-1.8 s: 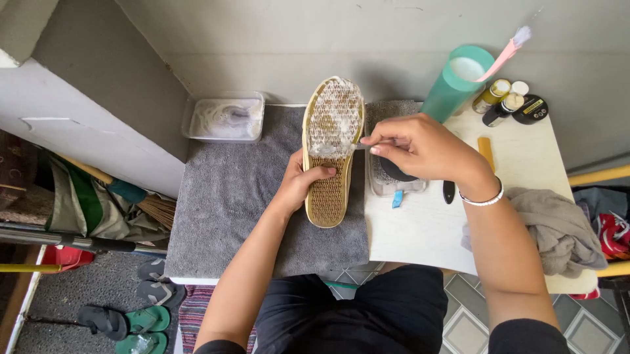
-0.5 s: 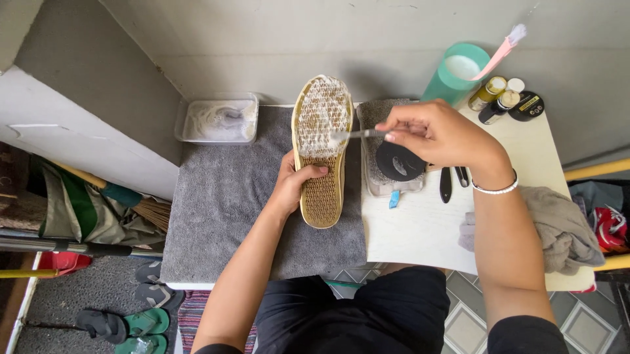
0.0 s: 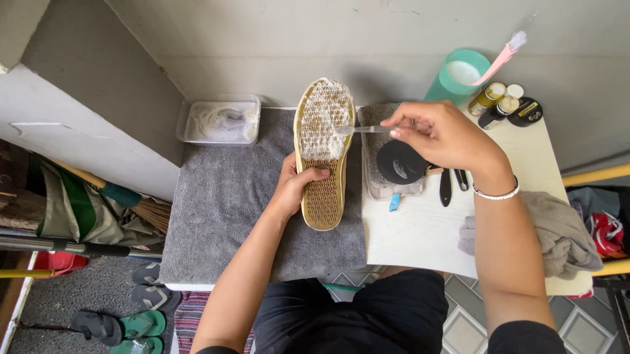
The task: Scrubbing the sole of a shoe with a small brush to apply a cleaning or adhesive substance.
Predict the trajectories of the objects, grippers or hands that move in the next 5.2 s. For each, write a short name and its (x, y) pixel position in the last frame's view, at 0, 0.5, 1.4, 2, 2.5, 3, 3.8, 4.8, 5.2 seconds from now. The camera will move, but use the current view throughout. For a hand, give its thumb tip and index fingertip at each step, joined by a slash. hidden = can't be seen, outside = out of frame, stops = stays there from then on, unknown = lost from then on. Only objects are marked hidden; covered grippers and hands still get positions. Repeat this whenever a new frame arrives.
clear-handled toothbrush: (376, 129) (377, 137) (380, 134) (386, 132) (385, 118) (373, 135) (367, 132) (361, 108) (357, 116)
left hand: (327, 171)/(324, 157) (328, 171)/(325, 159) (326, 170)/(327, 156) (326, 171)/(326, 158) (327, 171)/(325, 159) (330, 171)/(326, 159) (331, 175)/(329, 161) (334, 177)/(331, 167) (334, 175)/(331, 166)
right hand: (395, 132)/(390, 134) (400, 139)/(394, 143) (399, 135)/(393, 139) (406, 138)/(401, 138) (402, 123)/(395, 123) (392, 138)/(386, 143) (386, 136)/(378, 139) (375, 118)/(368, 116) (371, 124)/(365, 125)

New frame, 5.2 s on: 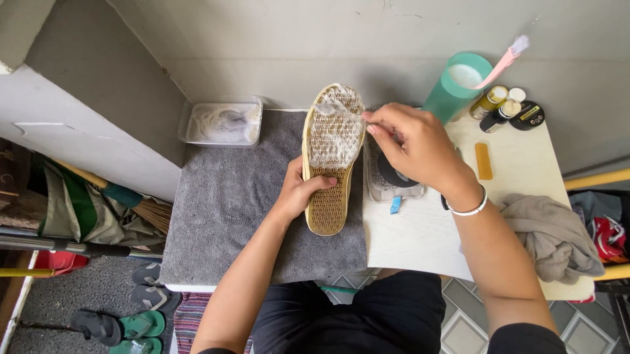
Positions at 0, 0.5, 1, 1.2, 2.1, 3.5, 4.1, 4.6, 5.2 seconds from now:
clear-handled toothbrush: (358, 118) (351, 138) (360, 132) (369, 119) (376, 124) (372, 104) (370, 111) (367, 112) (356, 142)
right hand: (372, 127)/(367, 128) (368, 145)/(362, 147) (377, 138)/(370, 140) (384, 124)/(377, 122) (399, 132)/(390, 131) (388, 116)/(380, 110) (382, 122)/(377, 120) (381, 124)/(371, 122) (373, 143)/(367, 147)

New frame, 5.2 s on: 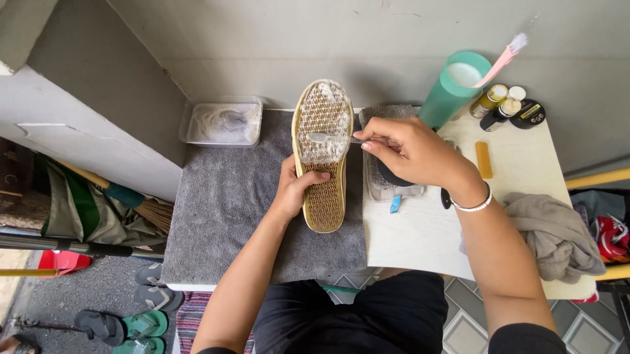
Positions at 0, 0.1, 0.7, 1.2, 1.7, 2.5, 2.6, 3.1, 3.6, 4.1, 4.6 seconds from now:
clear-handled toothbrush: (352, 140) (349, 143) (360, 120) (366, 123) (367, 138) (369, 141) (372, 139) (371, 118) (361, 139) (370, 97) (363, 105)
right hand: (369, 141)/(363, 145) (365, 142)/(359, 147) (378, 127)/(369, 127) (384, 128)/(377, 127) (383, 140)/(375, 139) (386, 143)/(378, 144) (389, 140)/(382, 144) (390, 125)/(381, 122) (377, 141)/(371, 142) (387, 109)/(381, 104) (378, 117)/(371, 113)

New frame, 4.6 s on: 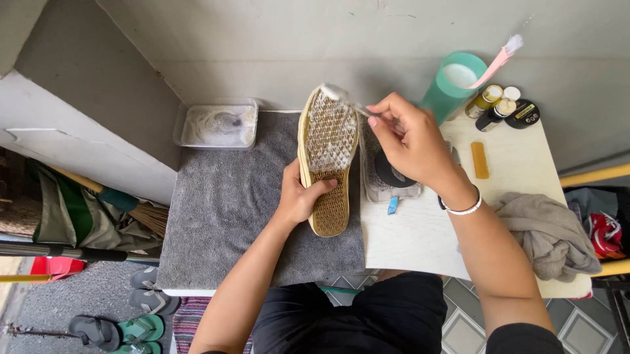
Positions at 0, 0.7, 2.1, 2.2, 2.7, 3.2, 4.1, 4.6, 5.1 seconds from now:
sneaker with tan rubber sole: (329, 161) (330, 161) (324, 159) (325, 159) (322, 157) stops
clear-handled toothbrush: (361, 108) (365, 103) (345, 148) (356, 118) (354, 119) (365, 112) (373, 139) (371, 101) (363, 147)
left hand: (337, 177)/(326, 171) (343, 177)/(325, 170) (330, 170)/(323, 165) (333, 171)/(321, 166) (326, 174)/(323, 163) (326, 174)/(319, 167) stops
right hand: (376, 120)/(370, 116) (379, 115)/(374, 112) (365, 149)/(356, 153) (373, 129)/(365, 126) (371, 129)/(364, 126) (381, 123)/(375, 118) (390, 143)/(385, 146) (384, 114)/(379, 106) (380, 148)/(374, 150)

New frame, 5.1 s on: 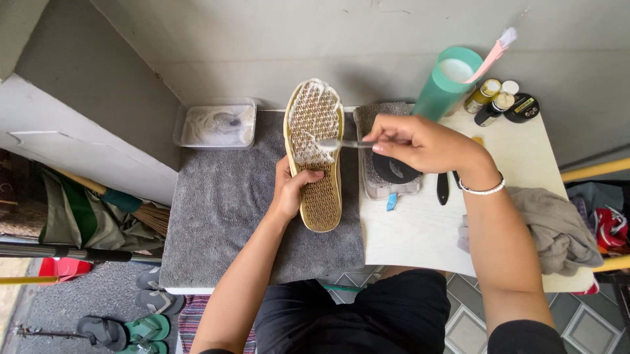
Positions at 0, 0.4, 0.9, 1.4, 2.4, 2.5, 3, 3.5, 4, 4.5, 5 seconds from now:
sneaker with tan rubber sole: (317, 155) (318, 155) (321, 158) (325, 160) (334, 160) (335, 160) (324, 161) (316, 158) (320, 159) (316, 155) (366, 194)
clear-handled toothbrush: (360, 145) (348, 140) (354, 112) (371, 107) (363, 118) (361, 117) (377, 106) (347, 135) (342, 133) (351, 59) (269, 117)
left hand: (321, 173)/(315, 162) (322, 173)/(316, 166) (327, 175)/(322, 168) (334, 174)/(324, 163) (350, 196)/(324, 152) (351, 195)/(326, 151) (334, 185)/(312, 140) (332, 184)/(298, 146) (343, 188)/(308, 150) (323, 184)/(309, 146) (340, 230)/(353, 188)
right hand: (378, 146)/(372, 147) (364, 144)/(358, 148) (367, 126)/(362, 123) (382, 119)/(381, 114) (374, 126)/(370, 126) (374, 124)/(368, 126) (399, 118)/(388, 114) (360, 142)/(355, 139) (357, 144)/(345, 142) (368, 71)/(360, 72) (279, 122)/(272, 119)

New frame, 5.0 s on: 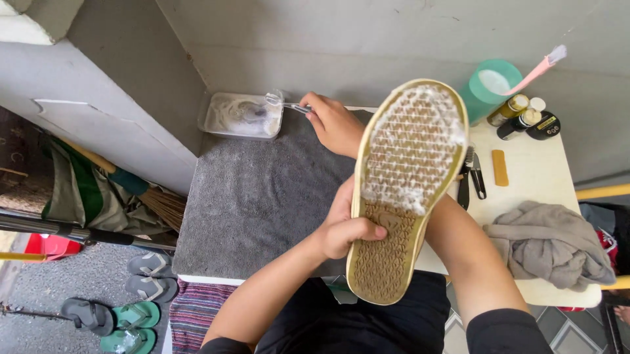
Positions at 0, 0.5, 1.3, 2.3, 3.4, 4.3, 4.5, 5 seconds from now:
sneaker with tan rubber sole: (402, 192) (401, 193) (389, 196) (384, 194) (377, 188) (367, 173) (356, 156) (351, 157)
clear-handled toothbrush: (298, 107) (303, 114) (296, 105) (299, 99) (276, 105) (389, 29) (447, 34) (388, 131)
left hand: (371, 226)/(389, 185) (376, 224)/(390, 186) (361, 223)/(382, 190) (356, 220)/(380, 185) (351, 219)/(370, 178) (347, 201)/(362, 164) (346, 183)/(350, 150) (341, 177)/(351, 139)
right hand: (308, 113)/(301, 109) (320, 118)/(307, 115) (307, 113)/(304, 111) (311, 102)/(305, 100) (290, 105)/(282, 106) (404, 39)/(388, 38) (461, 48)/(448, 43) (403, 137)/(392, 129)

